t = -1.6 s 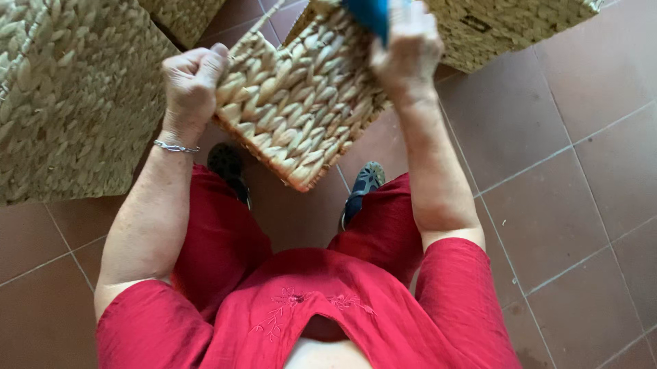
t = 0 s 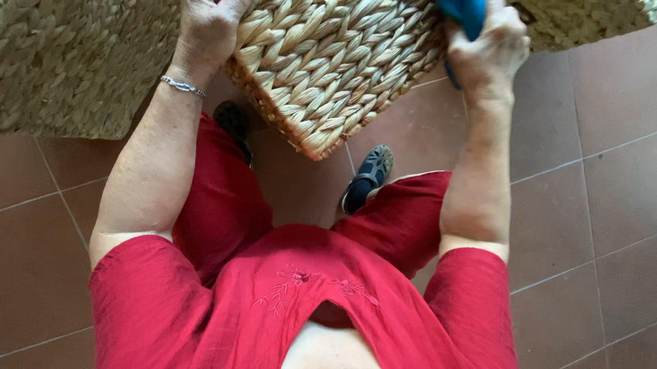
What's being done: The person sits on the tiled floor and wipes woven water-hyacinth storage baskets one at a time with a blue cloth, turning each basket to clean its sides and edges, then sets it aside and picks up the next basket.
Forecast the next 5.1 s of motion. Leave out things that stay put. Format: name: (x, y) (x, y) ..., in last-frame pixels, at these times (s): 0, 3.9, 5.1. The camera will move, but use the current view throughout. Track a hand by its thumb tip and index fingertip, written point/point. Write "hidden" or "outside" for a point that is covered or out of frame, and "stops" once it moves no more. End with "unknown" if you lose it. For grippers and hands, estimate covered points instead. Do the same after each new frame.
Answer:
small woven water-hyacinth basket: (328, 62) (309, 78) (252, 77)
blue cloth: (464, 16) (422, 46) (395, 78)
left hand: outside (230, 2)/(228, 14) outside
right hand: (454, 29)/(479, 0) (406, 55)/(426, 33) (389, 91)/(403, 52)

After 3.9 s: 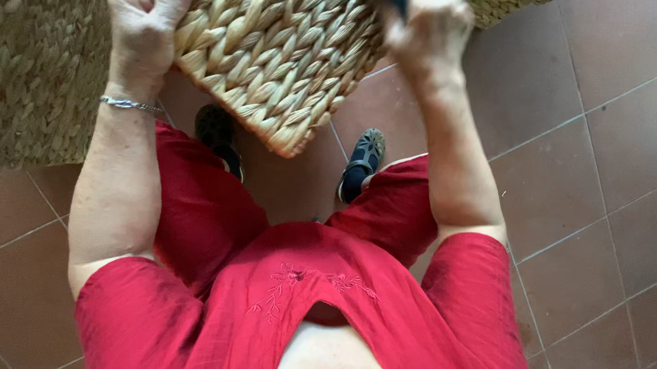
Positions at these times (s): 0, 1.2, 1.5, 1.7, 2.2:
small woven water-hyacinth basket: (282, 62) (221, 70) (237, 54) (261, 71) (324, 71)
blue cloth: (396, 8) (370, 48) (373, 66) (390, 66) (319, 96)
left hand: outside/(184, 5) outside outside outside (213, 94)/(223, 98)
right hand: (381, 22)/outside (365, 63)/(375, 18) (368, 68)/(369, 32) (388, 78)/(390, 36) (319, 120)/(322, 74)

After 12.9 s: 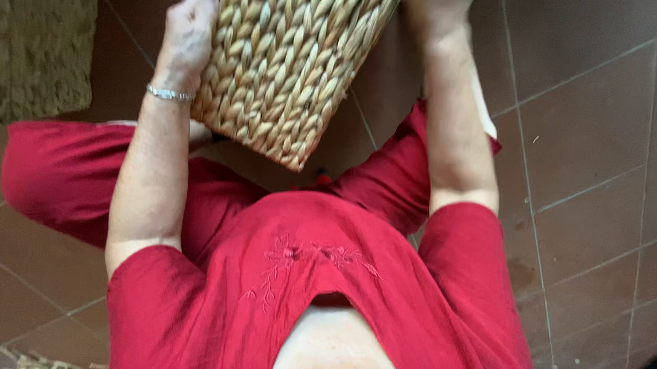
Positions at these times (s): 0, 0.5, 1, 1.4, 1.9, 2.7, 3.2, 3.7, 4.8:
small woven water-hyacinth basket: (282, 67) (285, 53) (297, 37) (298, 25) outside outside outside outside outside
left hand: outside/(221, 20) (213, 6)/(232, 25) outside outside outside outside outside outside outside

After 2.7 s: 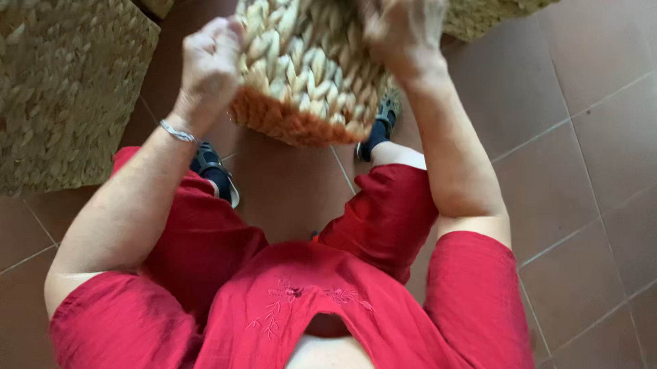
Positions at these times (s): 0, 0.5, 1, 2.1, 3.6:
small woven water-hyacinth basket: (313, 62) (346, 57) (339, 81) outside (336, 25)
blue cloth: (323, 106) (275, 102) hidden (286, 6) (278, 16)
left hand: (237, 26)/(255, 41) (247, 18)/(261, 45) (278, 36)/(286, 54) outside/(258, 20) (243, 6)/(253, 36)
right hand: (359, 17)/outside (312, 121)/(294, 95) unknown

